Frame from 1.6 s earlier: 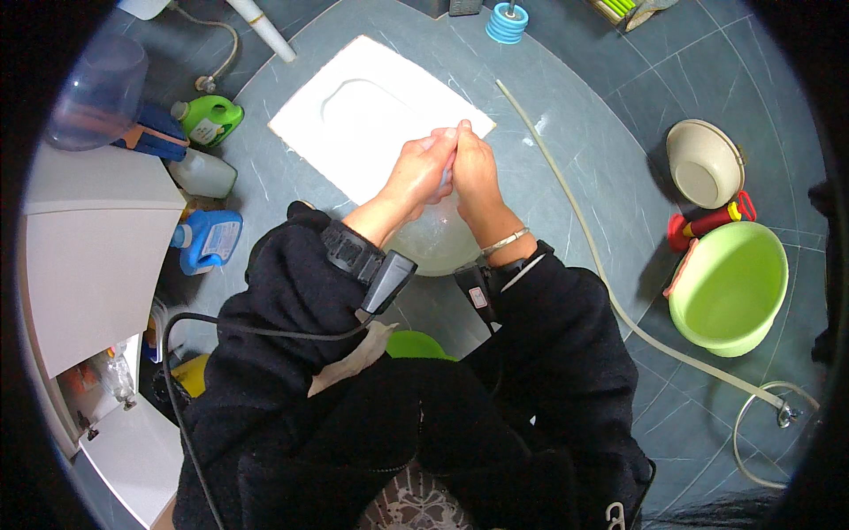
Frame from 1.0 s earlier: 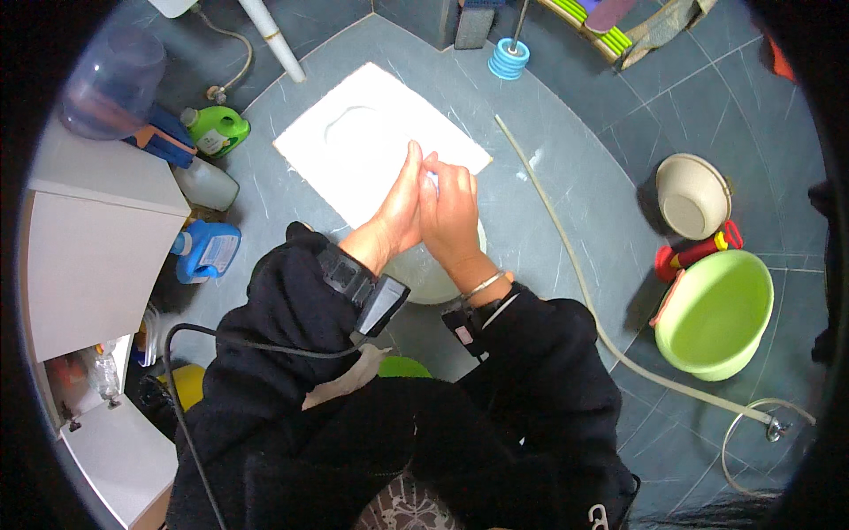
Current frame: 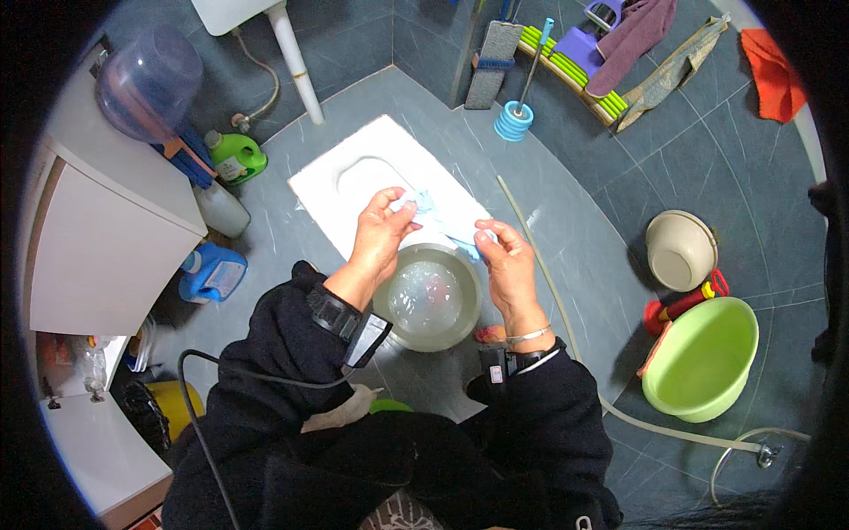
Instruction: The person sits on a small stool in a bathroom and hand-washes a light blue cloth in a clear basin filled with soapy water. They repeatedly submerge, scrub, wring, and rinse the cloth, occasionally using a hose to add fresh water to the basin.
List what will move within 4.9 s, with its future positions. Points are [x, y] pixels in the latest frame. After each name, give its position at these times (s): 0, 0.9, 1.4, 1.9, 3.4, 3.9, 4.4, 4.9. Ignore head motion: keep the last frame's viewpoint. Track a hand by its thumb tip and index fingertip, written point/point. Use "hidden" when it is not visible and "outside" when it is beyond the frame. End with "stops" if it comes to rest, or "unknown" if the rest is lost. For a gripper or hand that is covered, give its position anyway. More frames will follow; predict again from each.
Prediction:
light blue cloth: [444, 221] [445, 274] [372, 322] [389, 311] [488, 254] [483, 258] stops
pale translucent wash basin: [428, 297] [428, 297] [428, 299] [428, 260] [483, 242] stops
left hand: [415, 206]/[412, 194] [454, 237]/[461, 243] [381, 294]/[371, 299] [389, 286]/[385, 288] [490, 249]/[489, 237] [561, 269]/[567, 262] [766, 427]/[778, 412] [775, 459]/[783, 448]
right hand: [474, 238]/[474, 226] [453, 255]/[451, 239] [465, 331]/[462, 330] [469, 252]/[465, 259] [519, 275]/[519, 279] [592, 273]/[595, 266] [773, 445]/[781, 440] [776, 446]/[780, 441]

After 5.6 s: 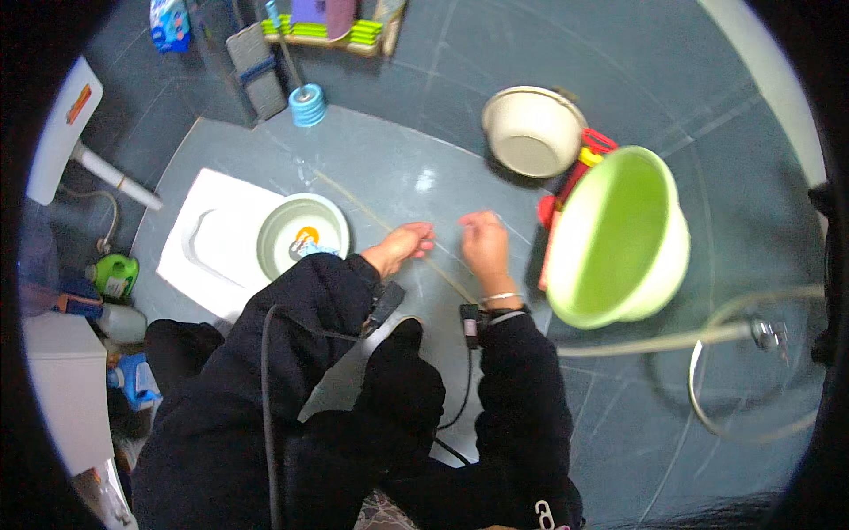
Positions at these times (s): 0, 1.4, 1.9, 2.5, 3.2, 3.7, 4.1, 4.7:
beige rubber hose: [564, 352] [324, 298] [286, 373] [273, 369] [275, 368] [277, 368] [279, 368] [294, 355]
left hand: [432, 227]/[435, 227] [296, 273]/[298, 269] [248, 320]/[255, 320] [250, 329]/[262, 317] [255, 335]/[271, 313] [257, 330]/[266, 304] [258, 331]/[269, 311] [261, 312]/[269, 310]
right hand: [473, 230]/[468, 224] [321, 311]/[298, 302] [293, 300]/[289, 294] [268, 299]/[272, 290] [271, 300]/[276, 290] [263, 298]/[266, 287] [269, 299]/[274, 288] [266, 294]/[263, 290]

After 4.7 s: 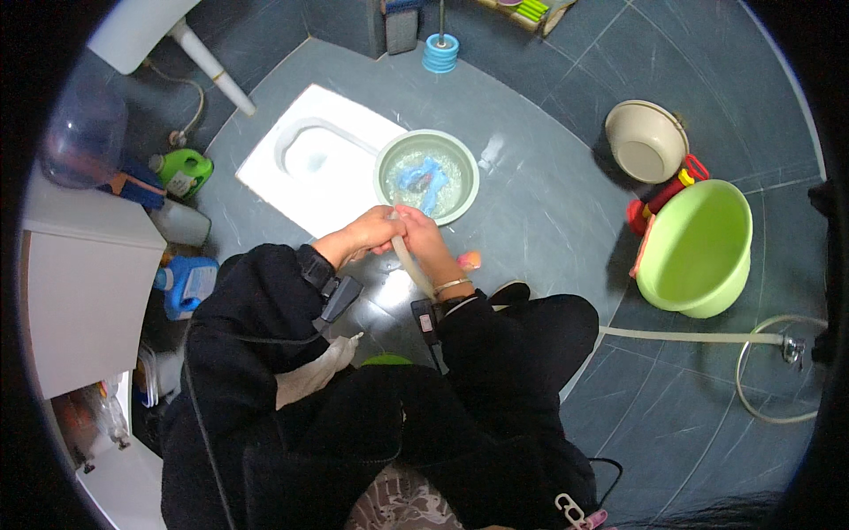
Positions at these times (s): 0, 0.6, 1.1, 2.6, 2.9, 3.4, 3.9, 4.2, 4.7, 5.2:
light blue cloth: [424, 180] hidden hidden [390, 235] [388, 245] [383, 249] [401, 246] [389, 250] stops
beige rubber hose: [422, 282] [517, 248] [562, 304] stops
left hand: [406, 229]/[409, 230] [591, 156]/[574, 137] [794, 359]/[796, 347] [390, 296]/[401, 288] [387, 271]/[388, 271] [383, 235]/[403, 239] [388, 241]/[389, 245] [378, 243]/[386, 253] [379, 241]/[387, 241] [380, 240]/[391, 248]
right hand: [403, 214]/[395, 210] [632, 207]/[647, 193] [792, 358]/[804, 368] [402, 244]/[404, 239] [394, 259]/[397, 253] [380, 251]/[381, 257] [413, 234]/[419, 234] [392, 257]/[395, 253] [379, 238]/[382, 243] [387, 247]/[388, 242]

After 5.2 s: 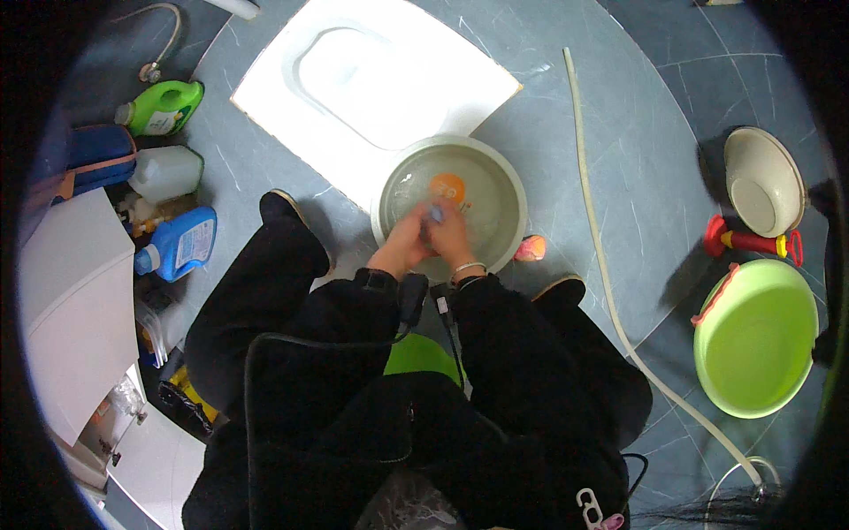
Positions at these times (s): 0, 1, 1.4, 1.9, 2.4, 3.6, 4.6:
light blue cloth: [435, 213] [435, 209] [419, 227] [416, 243] [446, 276] [425, 267] [434, 241]
left hand: [422, 202]/[435, 209] [420, 195]/[439, 202] [434, 175]/[465, 186] [421, 187]/[458, 194] [463, 187]/[496, 195] [415, 196]/[438, 191] [413, 232]/[431, 180]
right hand: [431, 212]/[432, 203] [427, 208]/[429, 203] [428, 191]/[422, 192] [434, 215]/[430, 178] [485, 204]/[483, 161] [458, 262]/[432, 244] [503, 264]/[495, 236]

